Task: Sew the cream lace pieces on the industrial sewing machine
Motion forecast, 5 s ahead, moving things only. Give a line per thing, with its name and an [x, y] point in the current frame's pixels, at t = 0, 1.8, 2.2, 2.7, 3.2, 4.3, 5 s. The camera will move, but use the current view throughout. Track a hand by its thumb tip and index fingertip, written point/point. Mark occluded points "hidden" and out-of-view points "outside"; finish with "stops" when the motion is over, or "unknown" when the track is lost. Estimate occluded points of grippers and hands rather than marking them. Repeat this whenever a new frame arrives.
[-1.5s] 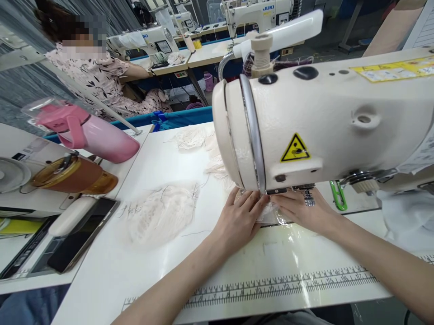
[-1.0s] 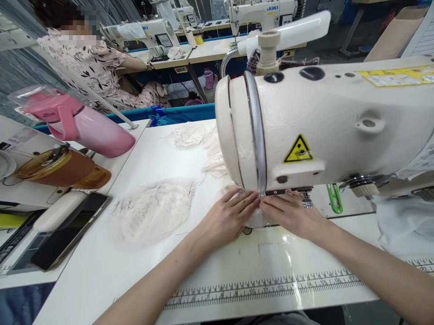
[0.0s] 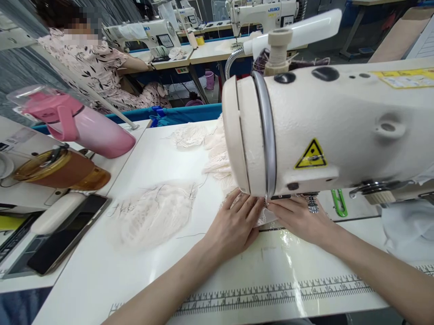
cream lace piece: [264, 214] [258, 206] [252, 202] [253, 202] [256, 215] [260, 214] [263, 215]
left hand: [257, 221]/[265, 202] [253, 213]/[258, 214] [254, 220]/[256, 224] [258, 226]/[261, 225] [251, 224]/[264, 202] [258, 223]/[267, 201] [262, 225]/[269, 199]
right hand: [282, 207]/[273, 208] [273, 211]/[266, 212] [268, 229]/[267, 225] [273, 228]/[267, 234] [271, 226]/[262, 230] [277, 213]/[275, 223] [283, 205]/[277, 207]

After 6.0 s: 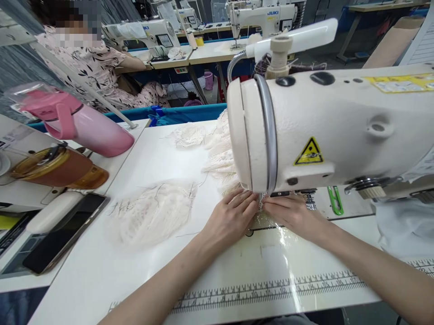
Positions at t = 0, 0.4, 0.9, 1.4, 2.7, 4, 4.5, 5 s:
cream lace piece: [259, 204] [259, 200] [256, 198] [248, 192] [249, 192] [235, 190] stops
cream lace piece: [153, 213] [153, 213] [153, 213] [153, 213] [153, 213] [150, 212] [8, 226] [271, 243]
left hand: [255, 209]/[259, 205] [255, 210]/[262, 201] [258, 214]/[265, 198] [259, 213]/[265, 198] [260, 211]/[262, 197] [169, 219]/[176, 222] outside [253, 206]/[254, 209]

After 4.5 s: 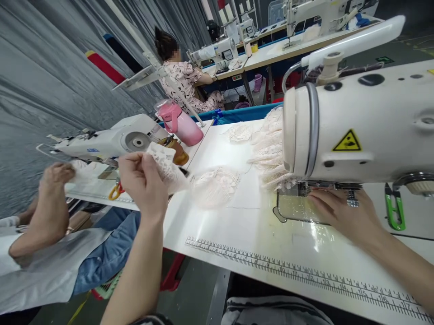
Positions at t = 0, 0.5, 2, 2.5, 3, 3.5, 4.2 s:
cream lace piece: [167, 169] [302, 224] [299, 217] [295, 207] [296, 199] [297, 201] [295, 195]
left hand: [152, 157]/[156, 160] [289, 192]/[289, 196] [296, 212]/[303, 192] [300, 223]/[306, 213] [278, 215]/[280, 214] [295, 212]/[299, 216] [295, 217]/[304, 211]
right hand: [321, 197]/[310, 196] [326, 190]/[318, 188] [320, 195]/[305, 188] [326, 199]/[312, 200] [321, 214]/[309, 213] [313, 214]/[307, 212] [313, 210]/[307, 209]

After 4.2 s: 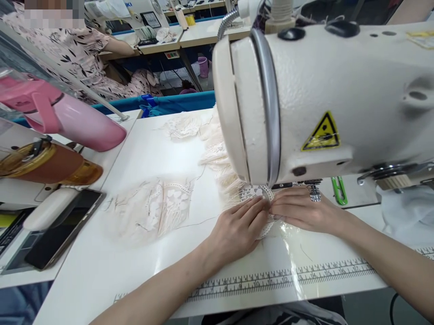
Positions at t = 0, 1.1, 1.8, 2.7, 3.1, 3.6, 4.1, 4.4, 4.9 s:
left hand: [263, 224]/[271, 214] [252, 213]/[259, 209] [254, 208]/[261, 197] [259, 212]/[267, 191] [259, 211]/[268, 200] [253, 210]/[261, 203] [252, 208]/[260, 195] [255, 210]/[262, 193] [259, 211]/[265, 191]
right hand: [279, 212]/[273, 212] [273, 209]/[259, 213] [275, 200]/[265, 202] [278, 194]/[272, 192] [278, 195]/[267, 189] [273, 202]/[265, 206] [276, 202]/[264, 204] [279, 200]/[267, 203] [282, 193]/[275, 192]

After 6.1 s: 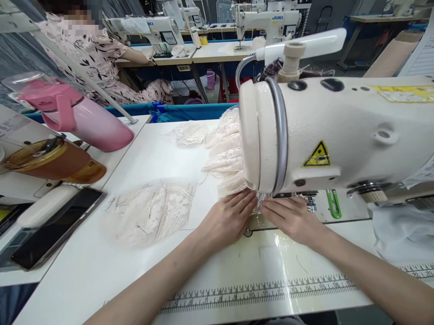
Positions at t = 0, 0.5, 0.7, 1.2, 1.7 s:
left hand: [250, 213]/[258, 203] [257, 216]/[259, 200] [259, 217]/[260, 200] [263, 216]/[263, 198] [262, 215]/[265, 202]
right hand: [273, 209]/[263, 210] [280, 205]/[264, 204] [278, 206]/[264, 201] [276, 201]/[263, 193] [276, 209]/[268, 199]

